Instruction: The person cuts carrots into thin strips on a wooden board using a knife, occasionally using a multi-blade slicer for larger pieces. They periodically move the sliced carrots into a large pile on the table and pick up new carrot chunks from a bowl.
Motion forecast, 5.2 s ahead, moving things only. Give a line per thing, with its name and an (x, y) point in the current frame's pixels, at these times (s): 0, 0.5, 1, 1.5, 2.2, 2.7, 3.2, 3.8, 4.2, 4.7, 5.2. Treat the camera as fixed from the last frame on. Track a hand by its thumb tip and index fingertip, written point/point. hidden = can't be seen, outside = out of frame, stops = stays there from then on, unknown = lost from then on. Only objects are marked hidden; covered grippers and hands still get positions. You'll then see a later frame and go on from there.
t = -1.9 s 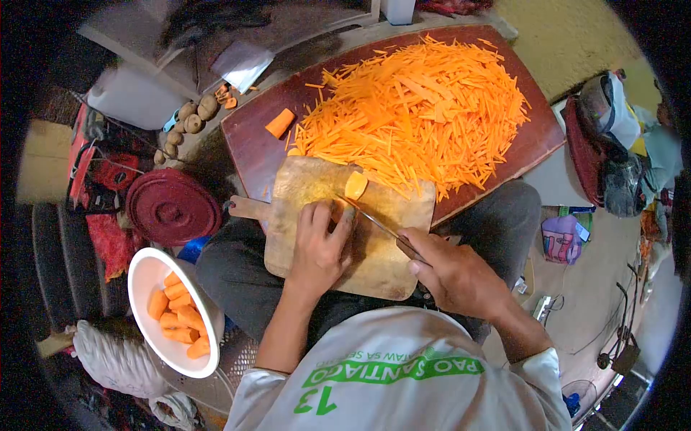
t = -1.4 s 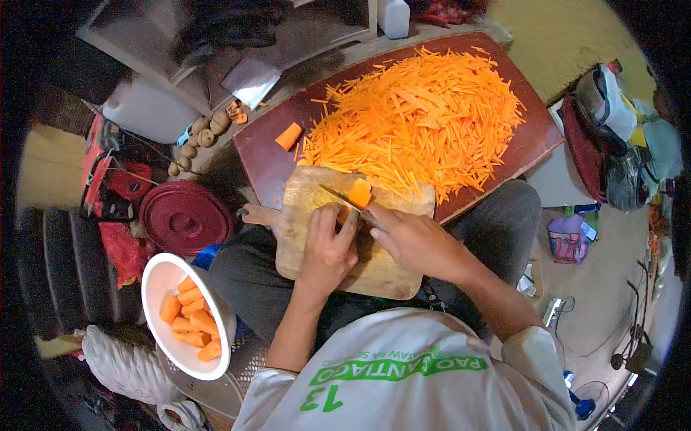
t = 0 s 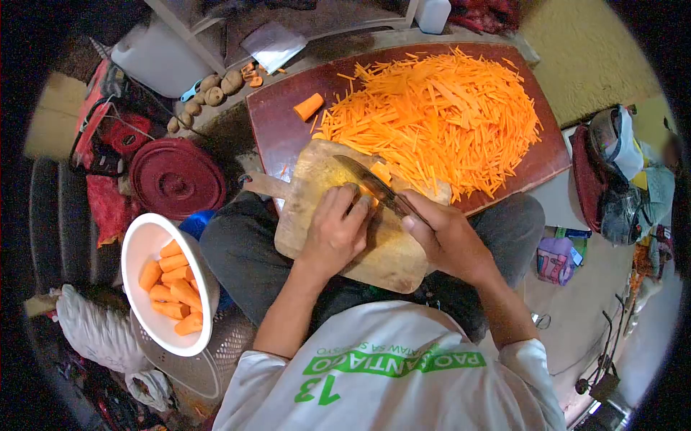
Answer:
kitchen knife with wooden handle: (382, 192) (384, 201) (382, 195) (371, 199) (370, 203) (369, 197) (373, 205) (374, 200) (368, 210) (371, 201) (365, 205)
left hand: (361, 222)/(366, 201) (361, 227)/(367, 203) (364, 218)/(362, 202) (363, 222)/(364, 204) (353, 229)/(359, 207) (354, 222)/(362, 209) (350, 228)/(357, 210) stops
right hand: (407, 222)/(399, 197) (402, 231)/(395, 203) (405, 222)/(399, 199) (384, 227)/(383, 203) (397, 237)/(392, 213) (383, 216)/(393, 209) (395, 235)/(395, 220) (396, 227)/(395, 217) (388, 246)/(397, 233) (390, 224)/(391, 214) (380, 236)/(392, 222)

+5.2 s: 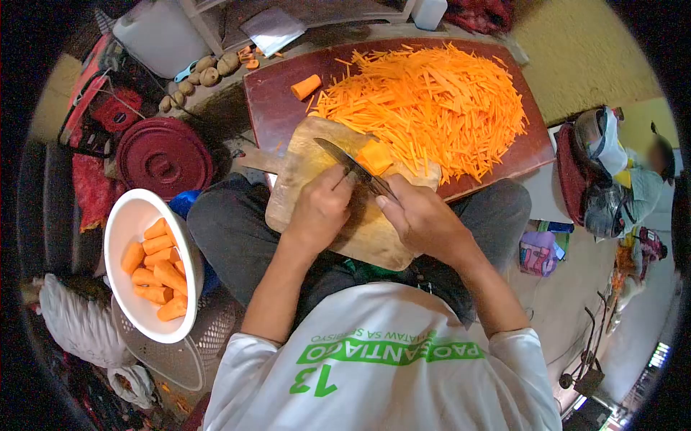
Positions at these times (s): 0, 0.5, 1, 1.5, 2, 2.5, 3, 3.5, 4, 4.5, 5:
kitchen knife with wooden handle: (363, 175) (387, 157) (420, 207) (418, 215) (407, 210) (409, 222) (399, 222) (395, 225) (397, 228) (403, 229) (402, 230)
carrot chunk: (350, 175) (355, 171) (361, 168) (357, 168) (351, 171) (349, 173) (346, 178) (349, 200) (353, 201) (361, 203) (360, 203)
left hand: (342, 198)/(352, 180) (340, 193)/(351, 178) (357, 183)/(359, 167) (354, 173)/(351, 162) (340, 167)/(333, 157) (357, 183)/(350, 166) (344, 188)/(346, 170) (352, 212)/(350, 203) (354, 215)/(353, 201) (360, 214)/(354, 198) (363, 214)/(354, 200)
right hand: (378, 204)/(389, 192) (407, 185)/(402, 173) (438, 241)/(434, 229) (431, 252)/(431, 234) (420, 245)/(419, 228) (428, 256)/(426, 242) (414, 253)/(412, 237) (408, 255)/(404, 243) (409, 256)/(403, 240) (421, 259)/(412, 243) (421, 261)/(412, 243)

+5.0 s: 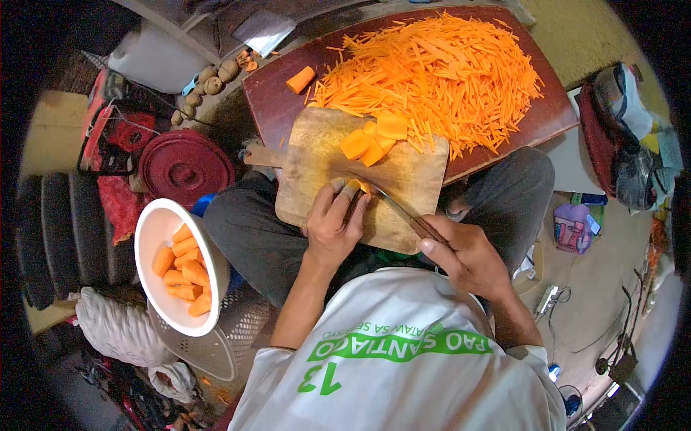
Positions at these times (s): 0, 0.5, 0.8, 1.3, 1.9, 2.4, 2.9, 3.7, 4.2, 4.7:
kitchen knife with wooden handle: (402, 211) (398, 209) (394, 208) (397, 210) (406, 190) (412, 199) (417, 162) (413, 163) (461, 170) (426, 164)
carrot chunk: (361, 187) (360, 187) (360, 187) (358, 186) (356, 187) (352, 180) (352, 122) hidden hidden hidden
bunch of flat carrot slices: (374, 139) (374, 139) (374, 139) (374, 139) (374, 139) (374, 139) (374, 139) (371, 139) (366, 131) (354, 127)
left hand: (365, 198)/(354, 185) (365, 196)/(357, 186) (364, 196)/(357, 188) (362, 196)/(355, 193) (358, 199)/(349, 183) (350, 187)/(343, 173) (359, 130)/(351, 111) (362, 132)/(364, 115) (391, 173)/(396, 142) (377, 165)/(379, 147)
right hand: (422, 244)/(415, 225) (421, 245)/(418, 227) (419, 245)/(417, 228) (418, 236)/(415, 223) (427, 220)/(420, 207) (426, 230)/(422, 206) (437, 197)/(433, 175) (441, 203)/(434, 177) (483, 199)/(484, 174) (454, 197)/(455, 169)

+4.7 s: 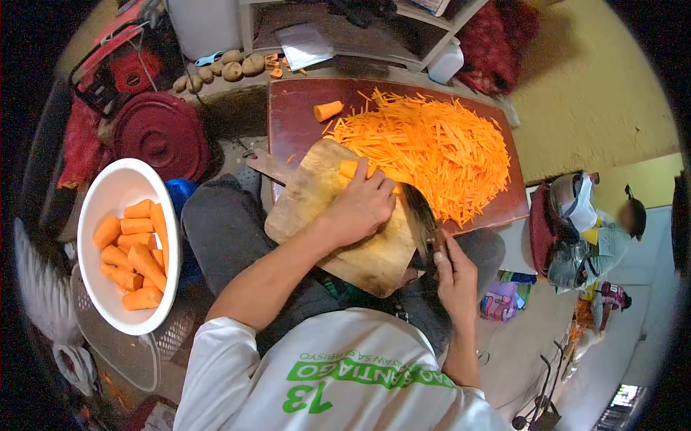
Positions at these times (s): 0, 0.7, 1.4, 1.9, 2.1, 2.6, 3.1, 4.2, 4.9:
kitchen knife with wooden handle: (423, 224) (412, 216) (426, 217) (414, 221) (412, 215) (387, 229) (390, 234) (410, 242) (405, 269)
carrot chunk: hidden hidden hidden hidden hidden (339, 162) (346, 165) (361, 228) (357, 230)
bunch of flat carrot slices: (370, 175) (359, 161) (363, 165) (368, 168) (367, 162) stops
left hand: (377, 213)/(384, 199) (367, 187)/(371, 177) (369, 186)/(371, 162) (354, 181)/(366, 152) (357, 171)/(359, 140) (335, 186)/(334, 153) (353, 186)/(348, 150) (360, 240)/(360, 223) (354, 240)/(354, 227)
right hand: (439, 255)/(443, 233) (428, 246)/(432, 223) (442, 240)/(443, 224) (432, 245)/(434, 227) (427, 242)/(432, 223) (390, 271)/(390, 244) (478, 244)/(491, 227) (415, 281)/(419, 255) (410, 299)/(406, 275)

